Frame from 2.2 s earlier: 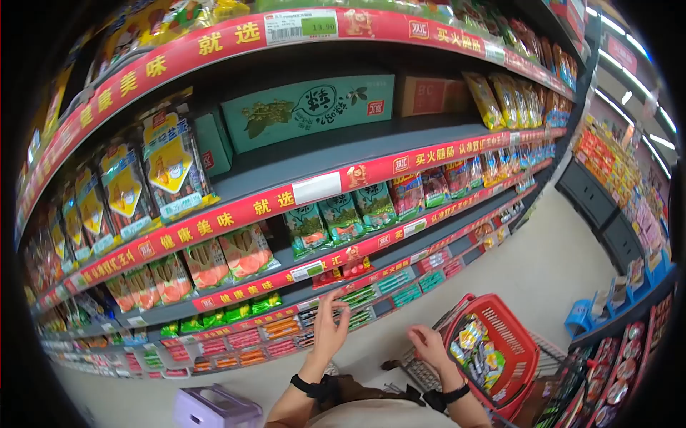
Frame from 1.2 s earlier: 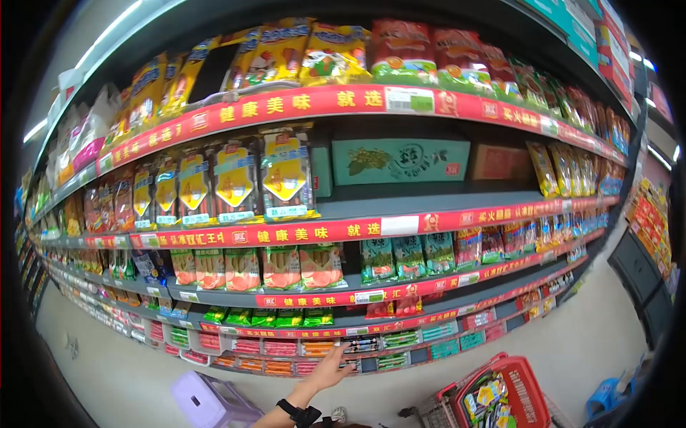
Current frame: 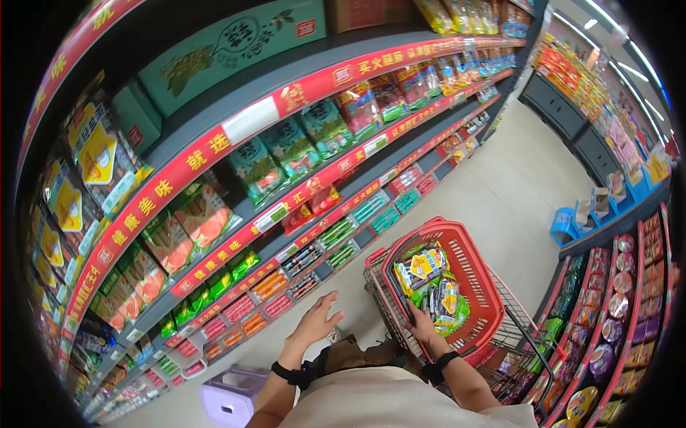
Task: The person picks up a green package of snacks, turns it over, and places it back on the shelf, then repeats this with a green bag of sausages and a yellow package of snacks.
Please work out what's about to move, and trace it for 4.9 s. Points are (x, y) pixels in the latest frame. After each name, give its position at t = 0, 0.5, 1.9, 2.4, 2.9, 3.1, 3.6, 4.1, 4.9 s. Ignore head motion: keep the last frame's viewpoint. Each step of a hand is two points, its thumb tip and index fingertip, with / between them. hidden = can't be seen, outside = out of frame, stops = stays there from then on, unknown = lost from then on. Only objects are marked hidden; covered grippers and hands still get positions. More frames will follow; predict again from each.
metal shopping cart: (463, 326) (441, 322) (441, 304) (446, 301) (473, 309) stops
red plastic shopping basket: (445, 287) (425, 290) (393, 275) (393, 270) (385, 274) stops
yellow-label sausage pack: (421, 266) (421, 266) (421, 266) (421, 266) (363, 258) (367, 258) (314, 257) (298, 266) (264, 274)
left hand: (342, 314)/(334, 292) (338, 318)/(334, 300) (318, 326)/(308, 308) (311, 317)/(302, 299) (254, 336)/(244, 320) (253, 330)/(244, 314) (302, 264)/(317, 250) (292, 264)/(298, 250) (241, 277)/(255, 259)
right hand: (402, 326)/(409, 300) (394, 334)/(394, 309) (382, 333)/(383, 297) (379, 317)/(382, 295) (366, 276)/(367, 273) (376, 251)/(381, 255) (365, 291)/(357, 277) (347, 293)/(335, 272) (307, 297)/(300, 271)

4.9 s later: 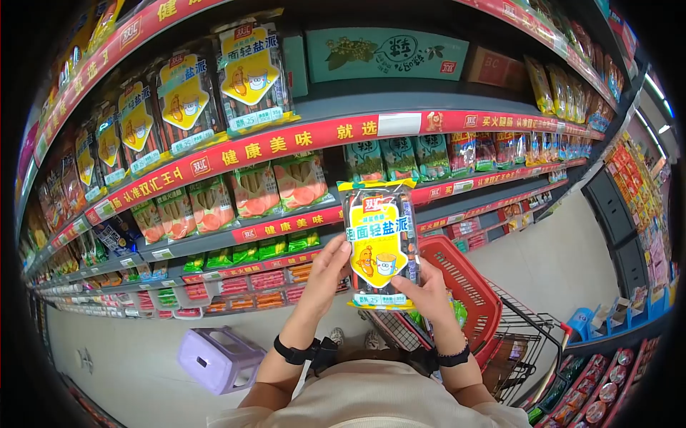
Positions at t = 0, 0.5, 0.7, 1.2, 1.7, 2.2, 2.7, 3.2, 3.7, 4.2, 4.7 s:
yellow-label sausage pack: (378, 245) (302, 254) (301, 255) (299, 256) (347, 230) (347, 76) (320, 57) stops
left hand: (343, 243)/(356, 234) (302, 233)/(353, 229) (300, 237)/(352, 229) (300, 239)/(351, 229) (325, 213)/(333, 199) (328, 113)/(305, 60) (300, 92)/(285, 56) (301, 101)/(295, 65) (402, 238)/(409, 221) (392, 306)/(392, 296) (392, 299)/(389, 289)
right hand: (393, 281)/(393, 259) (386, 298)/(378, 291) (358, 316)/(356, 309) (352, 316)/(352, 322) (383, 267)/(379, 241) (368, 96)/(363, 82) (330, 75)/(330, 65) (361, 86)/(384, 57) (411, 310)/(416, 294) (406, 303)/(418, 303) (420, 295)/(420, 296)

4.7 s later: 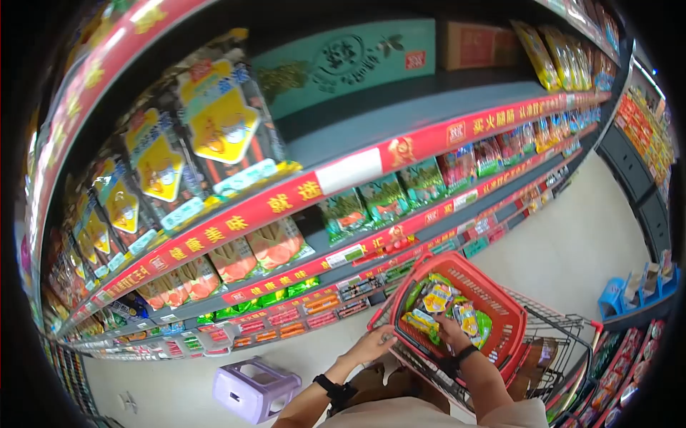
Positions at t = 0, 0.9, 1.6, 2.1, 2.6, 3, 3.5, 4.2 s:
metal shopping cart: (502, 348) (497, 349) (521, 344) (538, 332) (546, 326) (545, 310) hidden hidden
red plastic shopping basket: (459, 314) (453, 319) (482, 323) (516, 311) (532, 305) (465, 338) stops
yellow-label sausage pack: (432, 304) (314, 349) (344, 342) (366, 333) (372, 289) (314, 288) (241, 351) (239, 342)
left hand: (396, 340)/(394, 327) (312, 355)/(315, 345) (338, 350)/(340, 337) (357, 333)/(360, 325) (363, 306)/(352, 286) (314, 298)/(301, 277) (213, 347)/(222, 308) (210, 368)/(229, 292)
right hand: (434, 319)/(435, 319) (371, 343)/(366, 328) (405, 338)/(397, 330) (433, 334)/(444, 311) (441, 319)/(458, 307) (369, 284)/(356, 282) (301, 330)/(292, 318) (313, 345)/(315, 344)

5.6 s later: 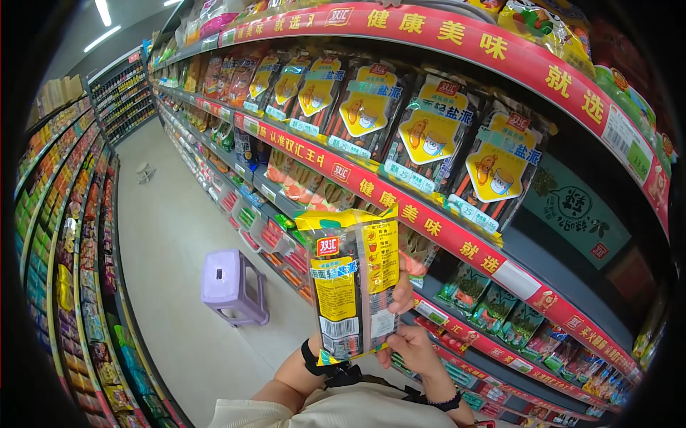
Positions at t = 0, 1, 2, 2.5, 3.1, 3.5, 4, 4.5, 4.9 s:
yellow-label sausage pack: (354, 284) (352, 275) (364, 272) (365, 271) (371, 270) (370, 265) (370, 258) (372, 259) (366, 262)
left hand: (351, 259)/(408, 261) (359, 248)/(398, 248) (355, 250)/(412, 248) (360, 249)/(414, 248) (369, 246)/(416, 249) (375, 244)/(414, 244) (383, 235)/(415, 239) (374, 240)/(418, 239) (360, 243)/(416, 237)
right hand: (386, 336)/(378, 345) (393, 326)/(387, 346) (405, 327)/(394, 346) (403, 327)/(392, 345) (406, 323)/(398, 344) (405, 319)/(395, 338) (402, 322)/(397, 340) (402, 323)/(394, 339) (412, 323)/(430, 298)

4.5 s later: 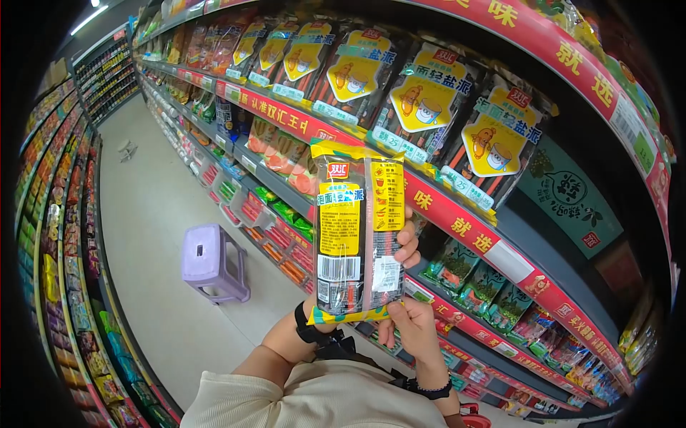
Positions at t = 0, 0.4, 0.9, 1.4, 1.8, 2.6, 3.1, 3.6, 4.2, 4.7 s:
yellow-label sausage pack: (357, 232) (351, 235) (365, 239) (379, 203) (409, 204) (491, 228) (536, 247) (528, 226) (544, 308) (565, 326)
left hand: (360, 211)/(409, 212) (345, 214)/(407, 209) (354, 202)/(420, 205) (378, 174)/(437, 177) (420, 163)/(473, 182) (502, 204)/(543, 224) (553, 234)/(557, 251) (545, 204)/(563, 241) (503, 286)/(498, 277) (274, 420)/(279, 394)
right hand: (389, 303)/(380, 320) (399, 304)/(418, 277) (390, 328)/(434, 270) (387, 338)/(442, 279) (404, 336)/(452, 286) (449, 341)/(480, 312) (519, 344)/(539, 291) (496, 350)/(532, 290) (515, 344)/(540, 324) (539, 364)/(551, 353)

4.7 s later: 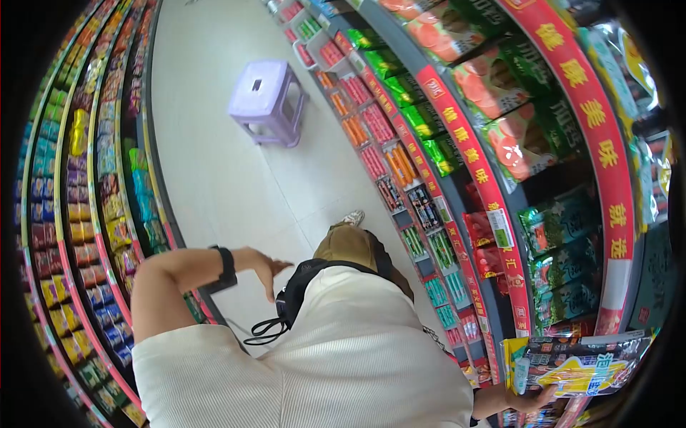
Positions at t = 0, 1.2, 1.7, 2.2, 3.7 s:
yellow-label sausage pack: (579, 369) (584, 328) hidden hidden hidden
left hand: (275, 301)/(291, 268) (494, 99)/(394, 112) unknown
right hand: (540, 383)/(553, 382) (550, 353)/(563, 346) unknown

